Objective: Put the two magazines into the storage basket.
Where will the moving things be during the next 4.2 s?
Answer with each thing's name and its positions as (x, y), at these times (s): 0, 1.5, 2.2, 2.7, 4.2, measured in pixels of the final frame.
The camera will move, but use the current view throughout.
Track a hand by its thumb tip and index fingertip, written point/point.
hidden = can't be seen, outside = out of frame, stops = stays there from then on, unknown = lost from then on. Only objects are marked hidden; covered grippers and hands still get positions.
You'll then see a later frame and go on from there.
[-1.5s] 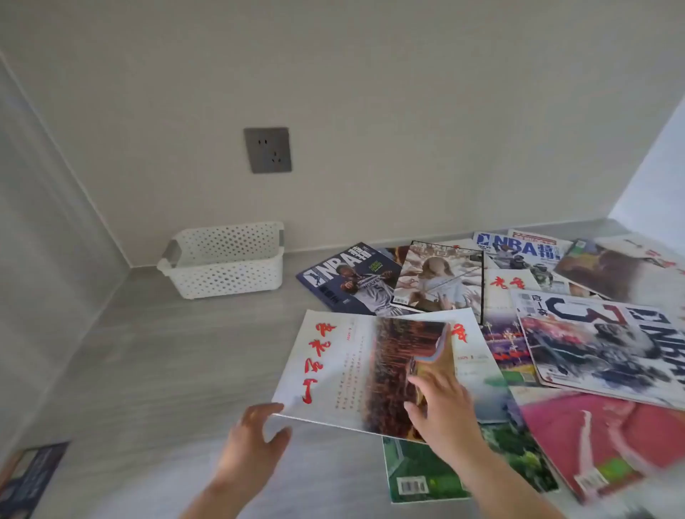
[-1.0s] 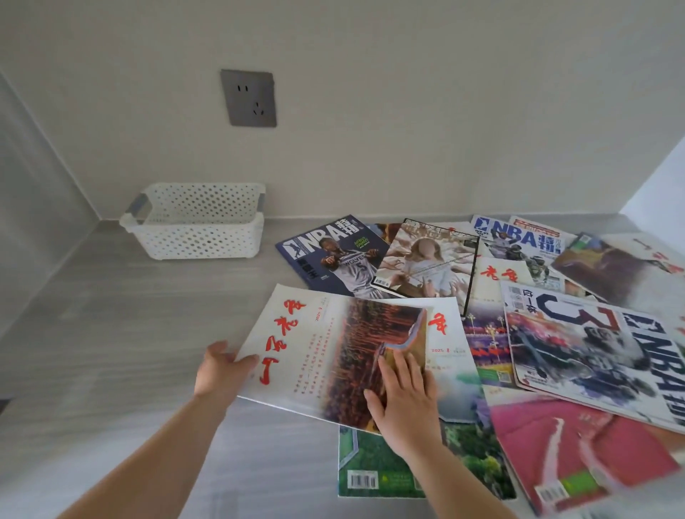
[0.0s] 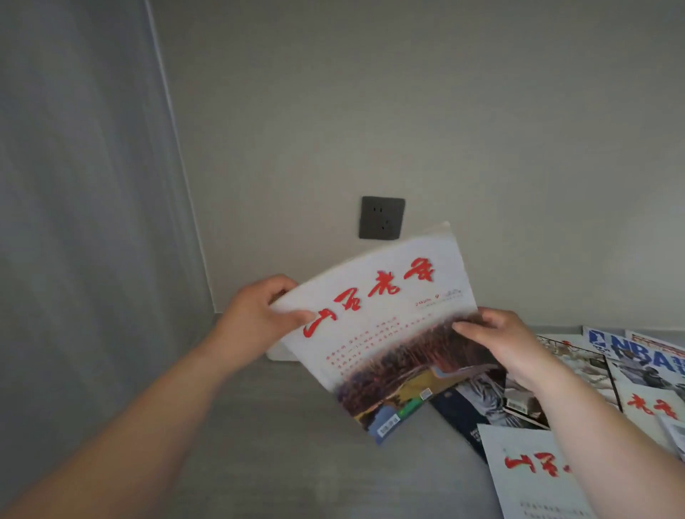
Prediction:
white magazine with brown forest cover: (385, 332) (322, 262) stops
white magazine with green landscape cover: (535, 482) (535, 482) (334, 283) hidden (483, 332)
left hand: (313, 311)/(304, 303) (276, 265)/(271, 266) (278, 287)/(280, 285) (399, 454)/(417, 451) (400, 329)/(406, 312)
right hand: (448, 325)/(448, 322) (361, 273)/(372, 265) (378, 293)/(376, 284) (540, 437)/(534, 421) (521, 337)/(525, 330)

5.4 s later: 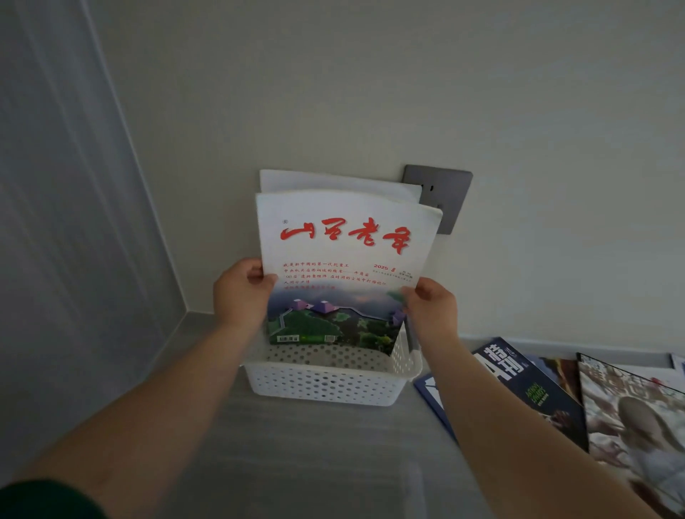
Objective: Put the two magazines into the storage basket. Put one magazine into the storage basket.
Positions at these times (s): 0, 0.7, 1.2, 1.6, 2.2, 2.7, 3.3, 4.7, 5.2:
white magazine with green landscape cover: (340, 274) (335, 260) (401, 247) stops
black-bordered magazine with woman on cover: (637, 433) (637, 433) (637, 433) (624, 436) (598, 440) (613, 429) (507, 353) (327, 275) (326, 271)
left hand: (268, 272)/(268, 264) (270, 257)/(273, 252) (309, 314)/(308, 294) (509, 497)/(541, 509) (647, 471)/(588, 434) (647, 481)/outside (467, 403)/(486, 365) (278, 271)/(284, 264) (275, 269)/(282, 261)
right hand: (407, 287)/(399, 282) (380, 296)/(396, 263) (480, 369)/(486, 334) outside outside outside (645, 424)/(643, 403) (379, 309)/(369, 286) (364, 312)/(362, 283)

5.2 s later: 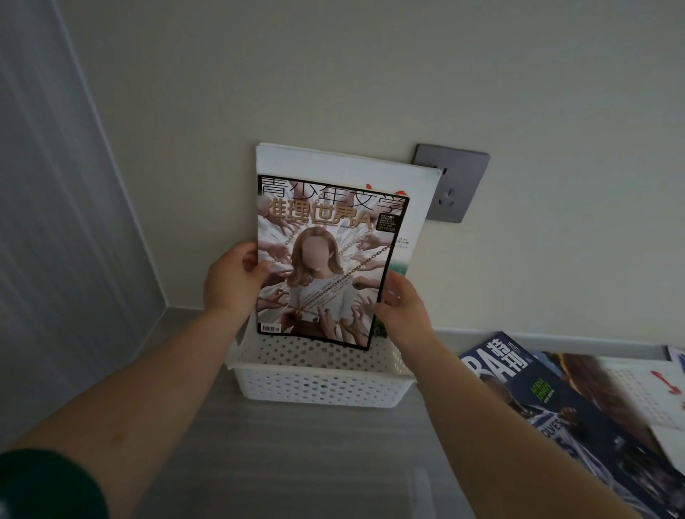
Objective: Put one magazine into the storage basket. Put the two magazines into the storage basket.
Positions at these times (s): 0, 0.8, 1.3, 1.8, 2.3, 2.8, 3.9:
dark blue NBA magazine: (562, 428) (605, 491) (607, 489) (665, 507) outside (663, 477) (362, 218)
left hand: (268, 260)/(276, 251) (364, 463)/(388, 494) outside/(500, 493) outside/(559, 513) outside/(574, 499) (449, 502)/(448, 443) (271, 249)/(261, 242)
right hand: (367, 307)/(365, 276) (566, 433)/(575, 401) (627, 486)/(635, 444) (648, 505)/(647, 460) outside/(665, 450) (633, 402)/(636, 396) (428, 260)/(431, 246)

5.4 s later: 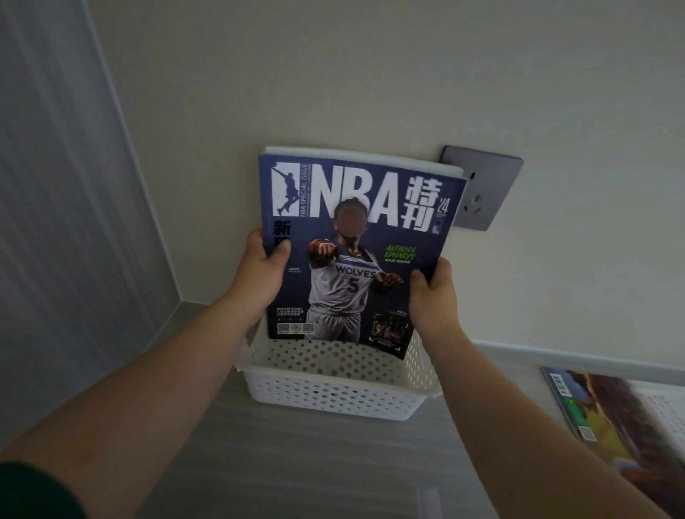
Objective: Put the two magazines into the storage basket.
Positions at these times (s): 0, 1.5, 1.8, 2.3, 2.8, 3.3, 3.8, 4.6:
dark blue NBA magazine: (353, 255) (298, 249) stops
white NBA magazine with large 3: outside outside outside outside outside outside outside (407, 206)
left hand: (284, 235)/(276, 223) outside outside outside outside outside (679, 516)/outside (276, 235)/(274, 213)
right hand: (416, 269)/(417, 255) outside outside outside outside outside outside (526, 208)/(543, 200)

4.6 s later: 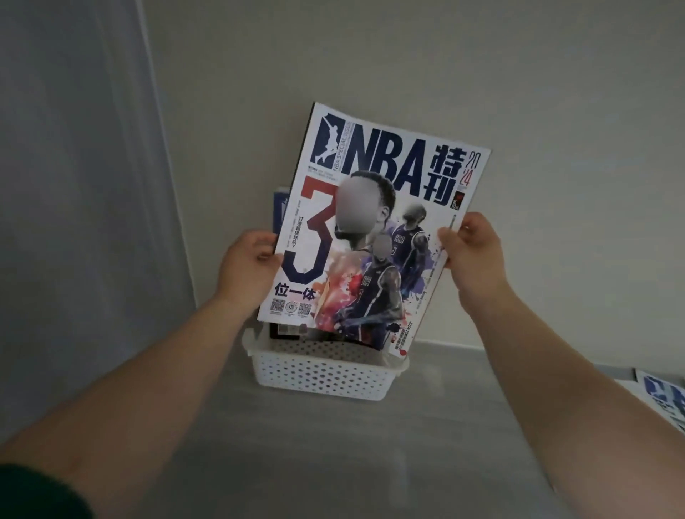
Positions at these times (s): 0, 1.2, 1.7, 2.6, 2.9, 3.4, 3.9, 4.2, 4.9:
white NBA magazine with large 3: (369, 230) (341, 269) (331, 269) (313, 260) (313, 260) (313, 260) (313, 260) (313, 260) hidden
white magazine with purple night-scene cover: outside outside outside outside outside outside outside (596, 456) (362, 236)
left hand: (279, 250)/(278, 235) (280, 281)/(274, 262) (285, 288)/(277, 269) outside outside outside outside outside/(557, 491) (282, 286)/(288, 277)
right hand: (440, 230)/(444, 225) (396, 279)/(411, 257) (390, 297)/(407, 268) outside outside outside outside outside (433, 261)/(433, 258)

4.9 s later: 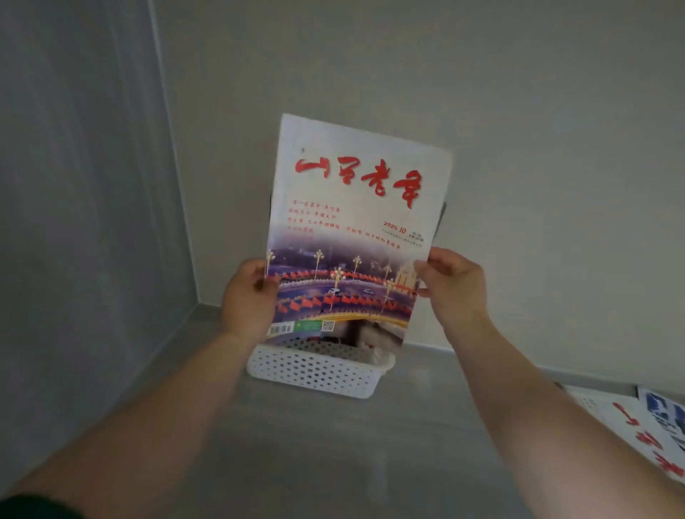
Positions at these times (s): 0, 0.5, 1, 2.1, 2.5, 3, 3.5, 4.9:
white magazine with purple night-scene cover: (351, 235) (331, 259) (331, 267) (318, 266) stops
white magazine with pink landscape cover: outside outside outside outside outside outside outside (324, 251)
left hand: (270, 279)/(277, 271) (264, 289)/(269, 283) (263, 272)/(253, 255) (394, 398)/(401, 404) outside outside outside (261, 257)/(260, 247)
right hand: (414, 261)/(410, 256) (380, 279)/(374, 270) (385, 294)/(392, 275) (511, 410)/(491, 391) outside outside outside (398, 263)/(400, 255)

